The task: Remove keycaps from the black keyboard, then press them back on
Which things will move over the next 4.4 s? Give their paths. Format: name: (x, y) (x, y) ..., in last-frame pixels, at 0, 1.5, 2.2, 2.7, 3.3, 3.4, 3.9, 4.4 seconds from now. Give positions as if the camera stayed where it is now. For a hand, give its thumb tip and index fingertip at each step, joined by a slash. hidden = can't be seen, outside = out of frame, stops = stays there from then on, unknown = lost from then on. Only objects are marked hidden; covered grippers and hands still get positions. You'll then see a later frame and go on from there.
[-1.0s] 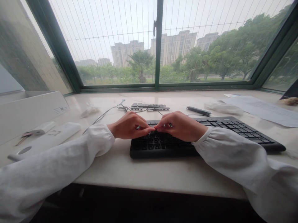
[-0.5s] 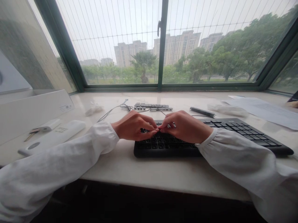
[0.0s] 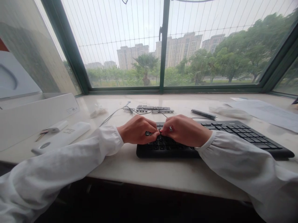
left hand: (157, 135)/(155, 139) (143, 111)/(141, 116) (142, 101)/(139, 103) (146, 105)/(144, 105) (150, 99)/(148, 99) (152, 99)/(150, 98) (147, 103)/(145, 104) (148, 106)/(146, 105)
right hand: (166, 133)/(163, 136) (170, 118)/(166, 123) (184, 110)/(181, 114) (185, 110)/(182, 115) (183, 111)/(179, 114) (182, 111)/(179, 113) (175, 113)/(173, 114) (176, 113)/(175, 114)

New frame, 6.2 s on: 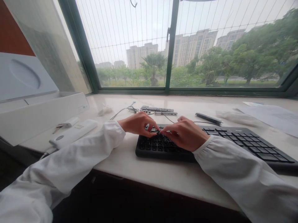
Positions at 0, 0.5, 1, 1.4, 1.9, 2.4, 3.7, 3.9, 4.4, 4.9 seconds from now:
left hand: (155, 134)/(160, 133) (155, 133)/(156, 131) (155, 136)/(156, 134) (156, 136)/(156, 133) (156, 135)/(155, 133) (156, 135)/(156, 133) (155, 133)/(146, 136) (156, 135)/(146, 139) (151, 132)/(156, 131) (146, 119)/(146, 122)
right hand: (164, 133)/(161, 135) (164, 133)/(161, 135) (165, 133)/(162, 135) (164, 133)/(162, 136) (164, 133)/(161, 135) (165, 133)/(161, 135) (164, 136)/(157, 137) (164, 137)/(157, 138) (165, 132)/(158, 132) (159, 138)/(155, 136)

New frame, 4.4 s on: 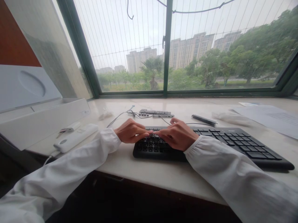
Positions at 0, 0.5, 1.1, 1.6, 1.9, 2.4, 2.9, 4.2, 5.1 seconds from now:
small black keycap: hidden hidden hidden hidden hidden hidden (152, 110) (156, 128) (157, 126)
left hand: (148, 134)/(153, 133) (144, 122)/(144, 124) (142, 110)/(138, 115) (148, 107)/(147, 105) (148, 108)/(147, 106) (149, 105)/(150, 104) (155, 109)/(154, 107) (154, 129)/(157, 124) (156, 131)/(157, 125)
right hand: (161, 134)/(155, 134) (155, 139)/(152, 138) (158, 133)/(154, 132) (166, 123)/(165, 125) (166, 124)/(165, 126) (166, 123)/(166, 126) (165, 122)/(164, 121) (156, 131)/(159, 129) (157, 130)/(161, 126)

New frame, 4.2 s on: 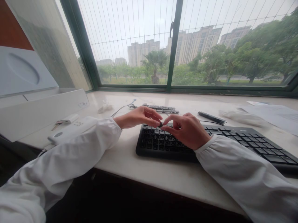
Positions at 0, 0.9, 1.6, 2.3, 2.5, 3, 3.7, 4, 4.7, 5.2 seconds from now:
small black keycap: (161, 125) (162, 122) (162, 122) (153, 131) stops
left hand: (159, 125)/(162, 120) (162, 127)/(163, 120) (160, 126)/(163, 121) (151, 134)/(154, 132) (150, 134)/(154, 132) (150, 134)/(155, 133) (149, 134)/(155, 134) (149, 134)/(155, 134) (152, 133)/(152, 131) (153, 133)/(153, 131)
right hand: (160, 127)/(164, 125) (163, 126)/(166, 122) (163, 124)/(166, 121) (164, 126)/(167, 129) stops

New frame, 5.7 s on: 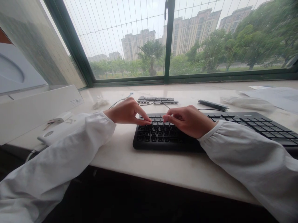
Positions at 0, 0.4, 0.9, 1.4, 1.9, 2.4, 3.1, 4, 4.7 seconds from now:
left hand: (149, 125)/(152, 123) (146, 126)/(151, 129) (148, 125)/(143, 130) (142, 113)/(147, 115) (138, 104)/(142, 106) (135, 101)/(139, 104) (134, 99)/(138, 100) (138, 92)/(143, 93) (140, 92)/(142, 93)
right hand: (163, 118)/(166, 123) (163, 119)/(165, 123) (159, 120)/(162, 124) (160, 119)/(160, 120) (156, 128)/(150, 126) (170, 123)/(159, 126) (173, 119)/(157, 119) (176, 116)/(164, 118) (176, 116)/(165, 119)

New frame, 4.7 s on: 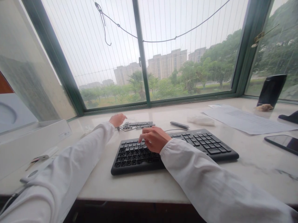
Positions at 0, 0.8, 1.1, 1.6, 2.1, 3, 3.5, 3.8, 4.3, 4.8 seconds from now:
small black keycap: hidden (128, 117) (128, 117) (133, 131) (125, 127) (129, 130) (129, 133) (132, 135) stops
left hand: (125, 119)/(127, 120) (131, 116)/(129, 116) (131, 115)/(129, 117) (132, 129)/(133, 130) (124, 124)/(127, 125) (127, 128)/(129, 129) (130, 131)/(131, 134) (131, 132)/(133, 134) (132, 133)/(133, 135) (132, 137)/(135, 136)
right hand: (147, 140)/(140, 144) (148, 140)/(141, 143) (149, 139)/(141, 142) (142, 140)/(139, 134) (133, 171)/(132, 139) (134, 175)/(127, 143) (133, 137)/(135, 132) stops

